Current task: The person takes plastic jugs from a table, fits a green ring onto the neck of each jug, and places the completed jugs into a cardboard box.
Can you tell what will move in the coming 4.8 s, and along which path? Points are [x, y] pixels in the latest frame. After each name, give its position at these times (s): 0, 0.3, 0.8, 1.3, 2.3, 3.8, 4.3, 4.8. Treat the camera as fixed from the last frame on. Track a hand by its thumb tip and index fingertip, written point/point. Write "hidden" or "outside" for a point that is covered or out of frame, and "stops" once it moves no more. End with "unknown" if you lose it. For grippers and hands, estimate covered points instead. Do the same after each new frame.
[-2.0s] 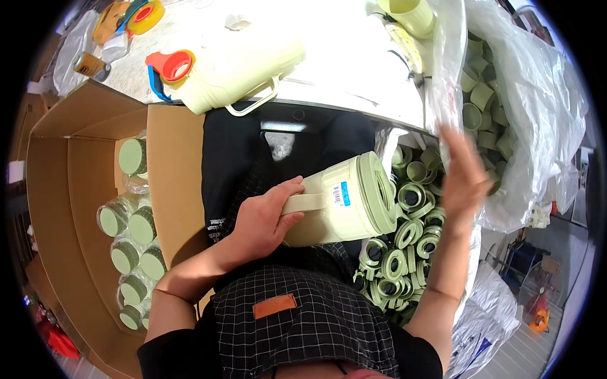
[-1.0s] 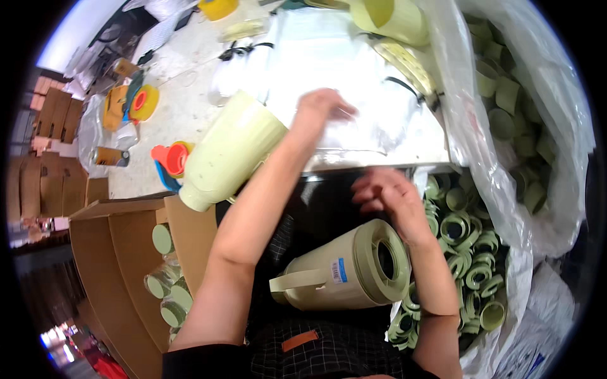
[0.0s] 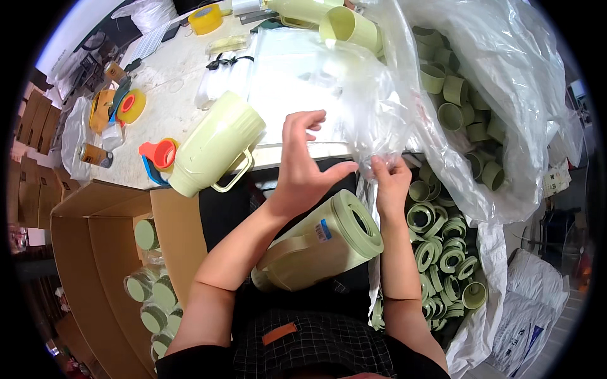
pale green plastic jug with ring: [318, 244] [318, 244] [318, 244] [173, 243] hidden hidden hidden hidden
pale green plastic jug: [218, 142] [218, 142] [218, 142] [218, 142] [218, 145] [219, 150] [221, 156] [238, 154]
clear plastic bag: [373, 114] [356, 132] [346, 161] [147, 228] hidden hidden hidden hidden
white wiping tissue: hidden hidden hidden hidden hidden [97, 102] [86, 94] [203, 135]
left hand: [346, 160]/[317, 115] [343, 125]/[343, 122] [327, 215]/[323, 191] [197, 294]/[181, 285] [145, 194]/[129, 176] [89, 98]/[85, 102] [84, 89]/[78, 87] [199, 140]/[191, 122]
right hand: [371, 156]/[374, 161] [375, 173]/[377, 174] [391, 222]/[384, 211] [245, 297]/[224, 266] [246, 131]/[248, 123] [248, 156]/[243, 154] [247, 158]/[240, 150] [246, 169]/[240, 161]

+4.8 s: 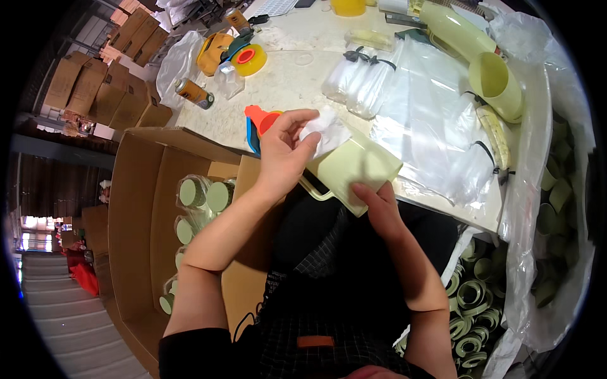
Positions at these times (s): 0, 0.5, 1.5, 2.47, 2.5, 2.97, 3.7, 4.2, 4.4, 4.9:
pale green plastic jug: [353, 166] [362, 184] [370, 181] [374, 166] [374, 167] [372, 165] [368, 173] [366, 174] [369, 191] [388, 292]
white wiping tissue: [324, 131] hidden hidden [318, 118] [308, 116] stops
left hand: [320, 137]/[318, 115] [379, 176]/[383, 149] [382, 149]/[379, 115] [308, 73]/[315, 72] [296, 74]/[302, 70] [252, 71]/[251, 65] [254, 53]/[239, 55] [281, 39]/[265, 27] [369, 66]/[366, 38] [345, 271]/[357, 257]
right hand: [356, 186]/[352, 173] [360, 214]/[365, 186] [386, 213]/[378, 184] [407, 206]/[392, 177] [407, 207]/[392, 177] [406, 212]/[390, 182] [403, 234]/[391, 207] [373, 243]/[371, 213] [406, 240]/[411, 223] [533, 223]/[537, 215]

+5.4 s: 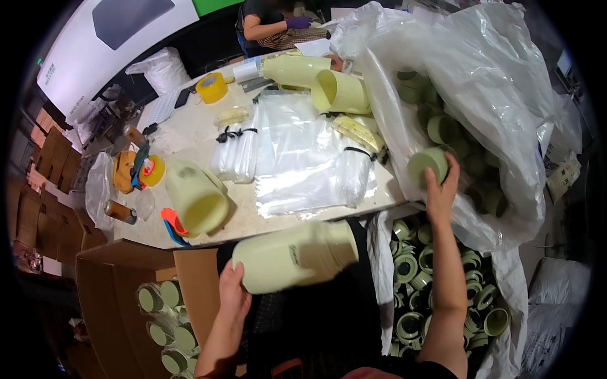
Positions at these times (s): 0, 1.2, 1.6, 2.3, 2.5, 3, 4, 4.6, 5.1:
pale green plastic jug: [294, 256] [289, 265] [289, 246] [319, 285] [309, 282] [313, 304] [323, 296] [320, 289] [320, 289]
clear plastic bag: hidden hidden hidden hidden hidden hidden hidden [313, 153] [338, 195]
green cup-shaped cap: [427, 168] [365, 258] [351, 286] [301, 319] [286, 328] hidden hidden hidden [276, 324]
green plastic ring: hidden hidden hidden [442, 291] [447, 287] [335, 278] [336, 273] [343, 262] [343, 262]
left hand: [242, 262]/[249, 252] [233, 307]/[240, 290] [206, 262]/[227, 248] [307, 323]/[300, 281] [288, 301]/[283, 279] [285, 308]/[292, 293] [300, 318]/[290, 290] [324, 174]/[329, 182] [308, 227]/[308, 221]
right hand: [433, 167]/[440, 157] [370, 243]/[350, 239] [362, 273]/[346, 263] [426, 298]/[444, 291] [436, 288]/[445, 285] [344, 309]/[338, 274] [336, 286]/[339, 261] [354, 211]/[364, 187] [386, 213]/[385, 218]

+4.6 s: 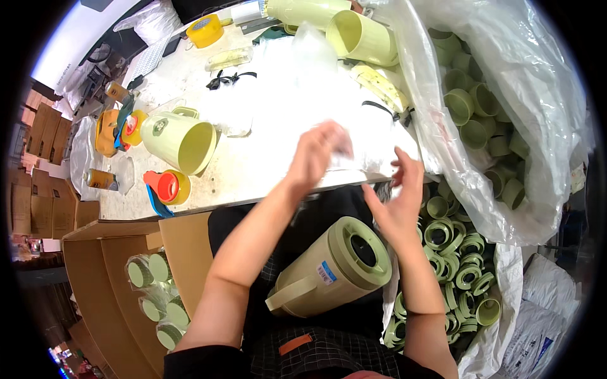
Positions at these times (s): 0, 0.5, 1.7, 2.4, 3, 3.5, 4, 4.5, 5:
pale green plastic jug: [327, 272] [327, 272] [187, 375] hidden hidden hidden hidden hidden hidden
pale green plastic jug: [361, 39] [361, 39] [361, 39] [352, 42] [236, 182] [291, 233] [264, 255] [297, 254] [304, 254]
clear plastic bag: [327, 104] [352, 157] [186, 374] hidden hidden hidden hidden hidden hidden
green cup-shaped cap: hidden [274, 306] [183, 378] hidden hidden hidden hidden hidden hidden
green cup-shaped cap: hidden hidden hidden hidden [488, 105] [367, 207] [351, 299] [299, 313] [291, 314]
green plastic ring: hidden hidden hidden hidden hidden hidden hidden [434, 296] [444, 230]
left hand: [340, 132]/[345, 142] [313, 193]/[314, 186] [178, 361]/[184, 357] [187, 259]/[177, 249] [202, 220]/[203, 207] [231, 241]/[246, 227] [196, 233]/[205, 227] [283, 276]/[272, 226] [260, 257]/[268, 246]
right hand: [373, 182]/[390, 155] [405, 184]/[402, 189] [262, 295]/[249, 275] [359, 54]/[360, 29] [469, 118]/[481, 113] [361, 231]/[404, 203] [350, 315]/[365, 273] [421, 294]/[437, 292] [436, 245]/[446, 232]

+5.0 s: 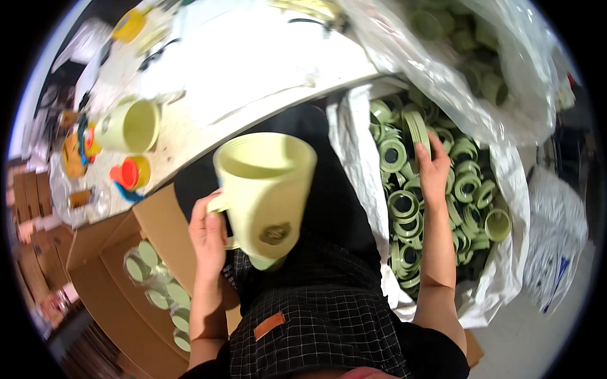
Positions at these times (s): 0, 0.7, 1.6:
pale green plastic jug: [264, 194] [164, 275] [180, 204]
green plastic ring: [417, 133] [303, 181] [302, 180]
left hand: [215, 210]/[223, 198] [284, 252]/[270, 225] [226, 78]/[222, 69]
right hand: [411, 151]/[420, 135] [303, 212]/[298, 174] [309, 224]/[289, 166]

